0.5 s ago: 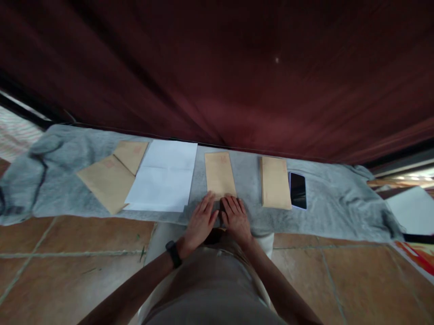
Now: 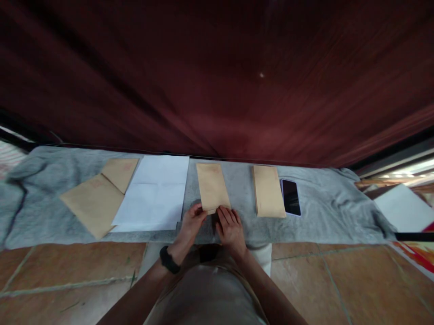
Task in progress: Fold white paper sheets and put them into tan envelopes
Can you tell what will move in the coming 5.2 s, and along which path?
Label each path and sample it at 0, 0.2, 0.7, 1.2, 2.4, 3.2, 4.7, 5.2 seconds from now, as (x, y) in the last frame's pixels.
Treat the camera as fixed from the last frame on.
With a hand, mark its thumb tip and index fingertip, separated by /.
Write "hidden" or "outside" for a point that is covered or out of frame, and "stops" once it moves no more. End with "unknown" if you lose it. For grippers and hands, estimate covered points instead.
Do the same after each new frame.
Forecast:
tan paper envelope: (213, 187) (213, 186) (221, 173) (215, 188) stops
left hand: (210, 212)/(207, 206) (212, 211)/(210, 207) (214, 209)/(214, 204) (215, 214)/(214, 208) (217, 236)/(214, 216) (213, 232)/(211, 215) (207, 232)/(206, 214) (214, 230)/(216, 213)
right hand: (219, 223)/(216, 209) (220, 216)/(216, 204) (238, 200)/(236, 202) (226, 210)/(227, 212) (221, 228)/(216, 215) (221, 226)/(218, 213) (225, 225)/(223, 212) (219, 223)/(216, 210)

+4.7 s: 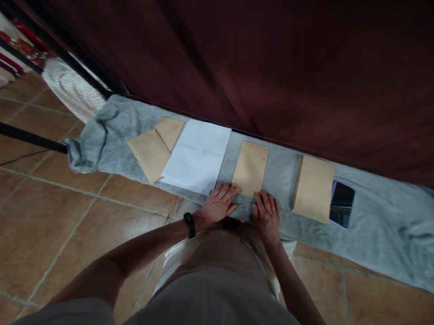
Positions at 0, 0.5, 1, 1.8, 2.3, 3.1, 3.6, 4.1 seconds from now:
left hand: (236, 206)/(238, 190) (243, 207)/(248, 192) (245, 210)/(248, 192) (244, 211)/(251, 196) (244, 209)/(248, 194) (242, 207)/(249, 194) (243, 208)/(249, 194) (246, 202)/(252, 195)
right hand: (256, 206)/(256, 193) (250, 202)/(249, 190) (253, 198)/(252, 186) (258, 197)/(262, 183) (258, 198)/(261, 183) (261, 195)/(260, 190) (260, 193)/(260, 191) (258, 195)/(258, 195)

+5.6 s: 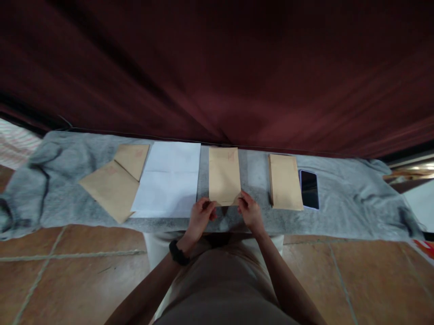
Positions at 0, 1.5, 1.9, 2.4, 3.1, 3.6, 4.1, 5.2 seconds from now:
left hand: (218, 202)/(215, 206) (215, 204)/(214, 199) (213, 203)/(212, 197) (214, 202)/(210, 194) (228, 219)/(230, 204) (227, 219)/(231, 205) (225, 220)/(225, 203) (227, 220)/(229, 205)
right hand: (239, 200)/(237, 195) (229, 216)/(223, 203) (228, 217)/(222, 203) (228, 216)/(222, 203) (234, 220)/(228, 204) (231, 219)/(230, 203) (233, 218)/(231, 203) (230, 186)/(225, 174)

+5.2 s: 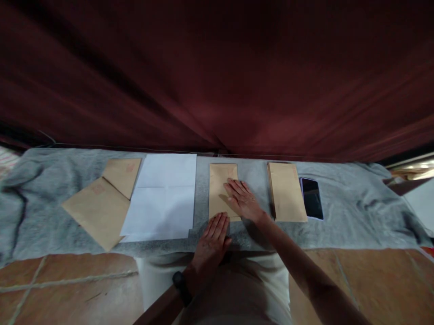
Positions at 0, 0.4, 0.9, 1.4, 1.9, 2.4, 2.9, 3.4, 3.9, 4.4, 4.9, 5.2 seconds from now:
tan paper envelope: (224, 190) (224, 192) (225, 192) (224, 193) (224, 191) (230, 192) (236, 181) (228, 194) (229, 198) stops
left hand: (228, 237)/(230, 220) (229, 238)/(230, 221) (228, 238)/(230, 219) (228, 238)/(231, 219) (214, 227)/(211, 210) (221, 216)/(215, 201) (236, 213)/(233, 204) (219, 217)/(217, 202) (220, 223)/(212, 203) (222, 223)/(213, 203) (220, 217)/(213, 204) (220, 218)/(214, 204)
right hand: (230, 198)/(224, 186) (220, 207)/(211, 196) (219, 190)/(212, 180) (219, 196)/(213, 183) (226, 231)/(220, 214) (227, 223)/(221, 210) (259, 201)/(249, 194) (243, 228)/(233, 229) (228, 201)/(224, 188) (228, 196)/(227, 180) (227, 243)/(222, 220) (228, 244)/(222, 224)

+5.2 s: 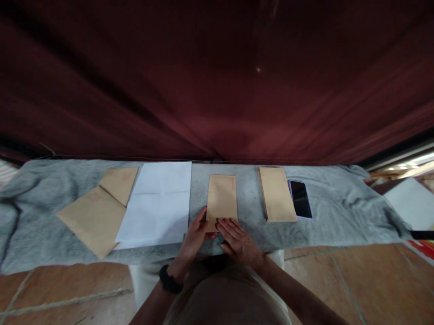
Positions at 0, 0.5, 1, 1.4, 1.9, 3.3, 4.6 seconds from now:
tan paper envelope: (222, 202) (230, 194) (239, 191) (227, 194) (224, 196) (218, 197) (226, 194)
left hand: (213, 221)/(208, 208) (213, 217)/(216, 213) (234, 221)/(233, 214) (223, 215)/(221, 204) (224, 220)/(216, 205) (226, 215)/(226, 209) (222, 220)/(214, 202)
right hand: (222, 246)/(215, 226) (241, 223)/(233, 208) (256, 214)/(254, 204) (245, 217)/(246, 217) (238, 218)/(239, 219) (241, 223)/(237, 213) (240, 218)/(241, 220)

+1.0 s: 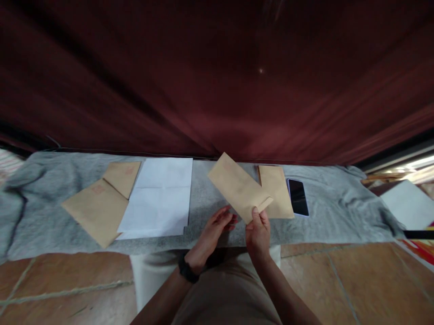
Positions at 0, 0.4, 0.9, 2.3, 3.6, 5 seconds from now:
tan paper envelope: (239, 187) (226, 190) (223, 192) (218, 193) (226, 190) (249, 192)
left hand: (233, 215)/(232, 209) (222, 210)/(221, 200) (223, 214)/(215, 201) (225, 209)/(225, 204) (222, 214)/(213, 198) (240, 225)/(235, 202)
right hand: (254, 208)/(253, 200) (244, 212)/(244, 212) (236, 213)/(238, 215) (240, 218)/(236, 209) (239, 213)/(240, 216) (265, 218)/(264, 212)

